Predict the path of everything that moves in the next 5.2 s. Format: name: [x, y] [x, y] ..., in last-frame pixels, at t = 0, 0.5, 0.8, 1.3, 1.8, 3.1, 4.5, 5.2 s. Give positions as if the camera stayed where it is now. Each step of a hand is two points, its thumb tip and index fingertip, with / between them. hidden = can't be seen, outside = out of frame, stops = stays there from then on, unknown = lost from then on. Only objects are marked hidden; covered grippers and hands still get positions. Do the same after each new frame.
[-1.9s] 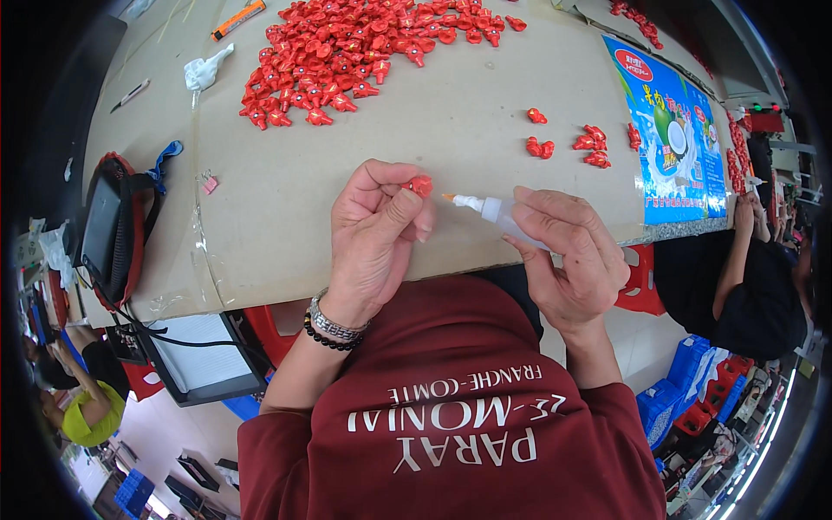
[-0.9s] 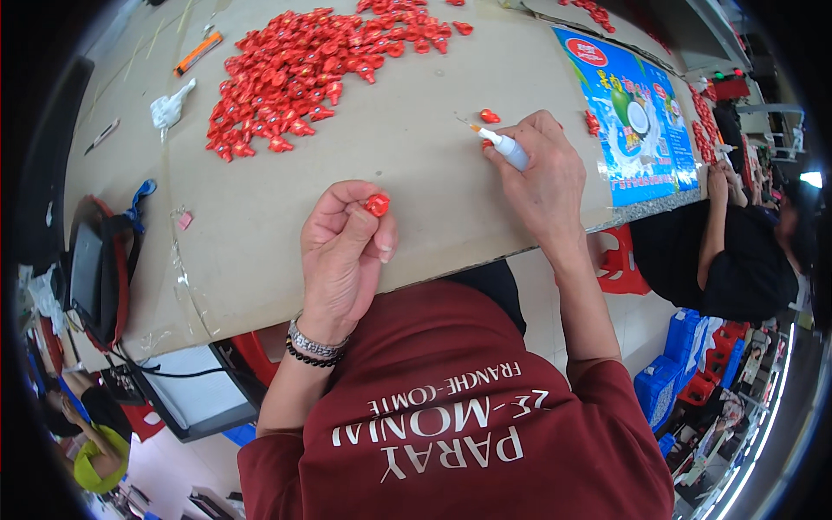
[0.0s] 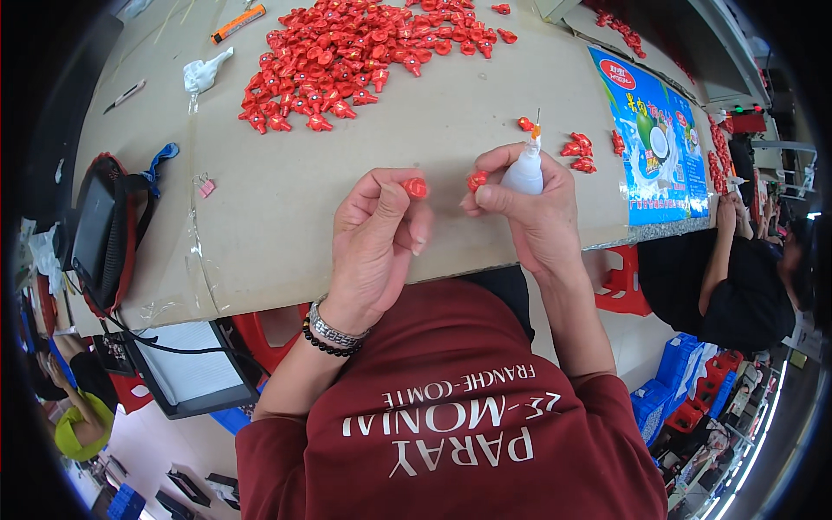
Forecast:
white glue bottle with orange needle tip: [524, 173] [519, 180] [519, 187] [527, 193] [518, 169] [513, 219] [518, 221] [514, 226]
small red plastic toy head: [415, 188] [419, 192] [421, 196] [428, 191] [383, 180] [451, 199] [449, 204] [450, 207]
small red and gold plastic toy body: [477, 181] [470, 189] [466, 193] [464, 185] hidden [466, 198] [463, 205] [462, 209]
left hand: [387, 179]/[419, 179] [388, 181]/[422, 188] [391, 183]/[424, 190] [396, 180]/[426, 188] [350, 173]/[387, 178] [440, 203]/[450, 197] [440, 209]/[446, 206] [441, 208]/[448, 210]
right hand: [478, 190]/[482, 166] [471, 194]/[482, 177] [471, 191]/[481, 181] [471, 187]/[494, 184] [498, 167]/[510, 160] [496, 210]/[486, 195] [488, 214]/[481, 202] [472, 218]/[479, 209]

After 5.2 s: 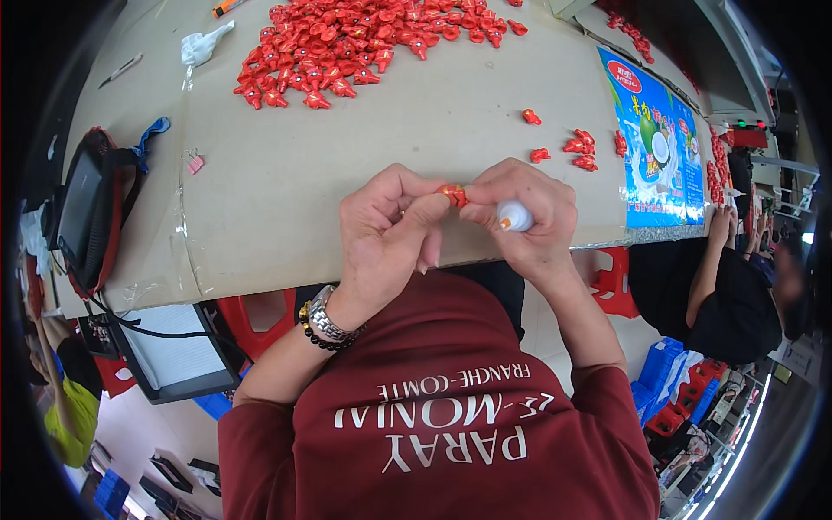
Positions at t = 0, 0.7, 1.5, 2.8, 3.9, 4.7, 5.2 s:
white glue bottle with orange needle tip: [512, 217] [526, 184] [527, 185] [507, 204] [506, 188] [506, 192] [503, 213]
small red and gold plastic toy body: [460, 196] hidden hidden [459, 189] [454, 181] [453, 179] [455, 187]
left hand: [438, 194]/[445, 197] [459, 179]/[453, 193] [453, 184]/[446, 185] [439, 189]/[440, 190] [436, 190]/[438, 180] [437, 188]/[432, 168] [432, 190]/[440, 185]
right hand: [469, 207]/[477, 197] [483, 181]/[487, 174] [483, 178]/[488, 177] [462, 195]/[467, 186] [450, 193]/[468, 178] [453, 191]/[465, 173] [455, 197]/[466, 182]

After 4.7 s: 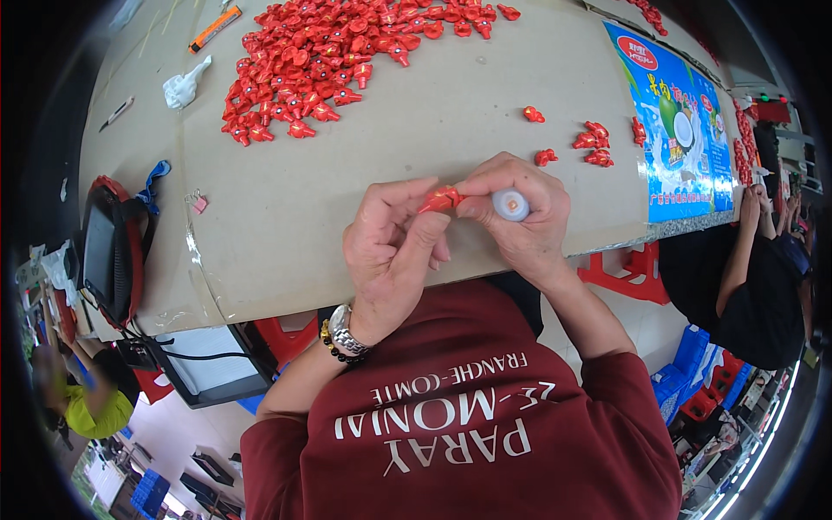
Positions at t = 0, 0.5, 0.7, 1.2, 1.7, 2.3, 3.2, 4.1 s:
white glue bottle with orange needle tip: [510, 205] [507, 229] [501, 248] [498, 257] [514, 208] [513, 215] [510, 192] [499, 178]
small red plastic toy head: [435, 201] [441, 206] [443, 211] [442, 215] [442, 212] [448, 213] [440, 206] [434, 208]
small red and gold plastic toy body: [452, 196] [454, 205] [454, 210] [453, 214] [459, 204] [457, 207] [458, 197] [450, 202]
left hand: [434, 210]/[429, 188] [431, 212]/[438, 205] [434, 218]/[440, 205] [433, 221]/[442, 207] [429, 221]/[429, 204] [433, 219]/[443, 205] [442, 213]/[439, 193] [433, 210]/[437, 207]
right hand: [455, 207]/[464, 190] [456, 214]/[465, 201] [455, 223]/[466, 208] [455, 231]/[464, 215] [460, 209]/[470, 191] [464, 207]/[471, 199] [460, 205]/[462, 184] [451, 206]/[456, 189]

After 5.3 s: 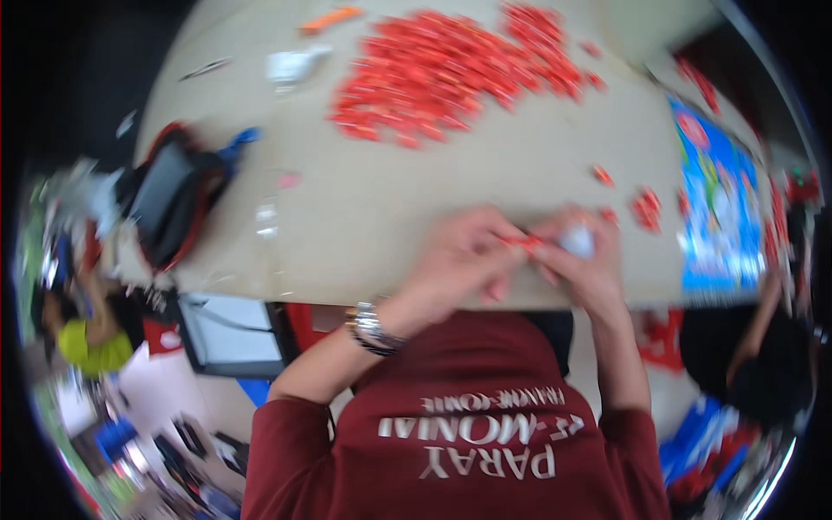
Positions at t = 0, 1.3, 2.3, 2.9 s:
white glue bottle with orange needle tip: [576, 240] [594, 230] [588, 241] [569, 239]
small red plastic toy head: [516, 242] [541, 237] [531, 241] [512, 241]
small red and gold plastic toy body: [533, 243] [561, 230] [551, 239] [526, 242]
left hand: [519, 247]/[517, 248] [537, 242]/[529, 243] [534, 244]/[529, 248] [514, 243]/[516, 244]
right hand: [531, 249]/[536, 237] [553, 236]/[567, 228] [546, 242]/[560, 232] [525, 248]/[532, 238]

